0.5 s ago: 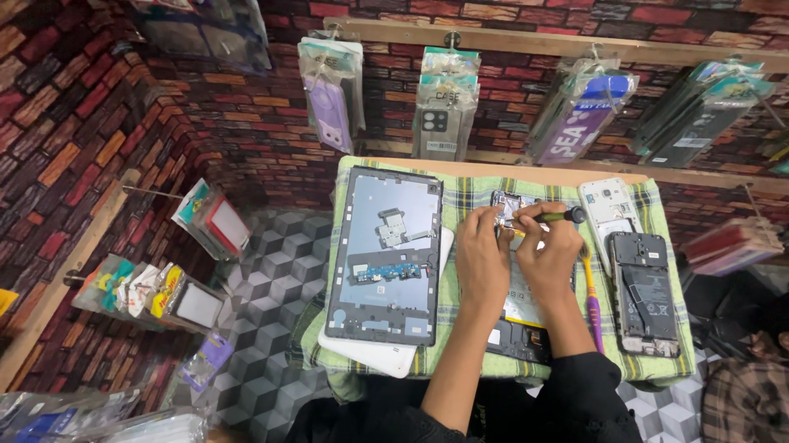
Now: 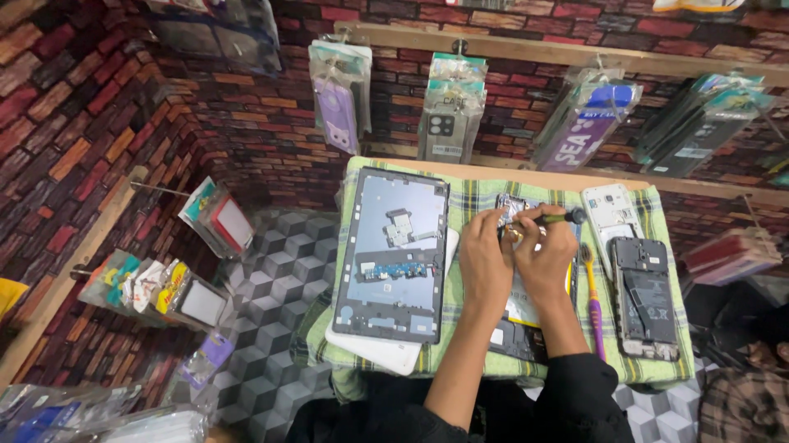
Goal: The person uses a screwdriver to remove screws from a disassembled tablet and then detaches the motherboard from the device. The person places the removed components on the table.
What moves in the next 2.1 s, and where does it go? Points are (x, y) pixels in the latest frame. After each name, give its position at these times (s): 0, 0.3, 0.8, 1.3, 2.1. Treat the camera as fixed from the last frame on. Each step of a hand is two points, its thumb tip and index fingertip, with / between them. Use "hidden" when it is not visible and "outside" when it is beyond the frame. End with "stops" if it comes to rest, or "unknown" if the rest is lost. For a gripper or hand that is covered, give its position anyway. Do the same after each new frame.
black and green precision screwdriver: (551, 219) (574, 223) (562, 221) stops
right hand: (527, 216)/(531, 212) (546, 215)/(549, 215) (538, 214)/(540, 213) stops

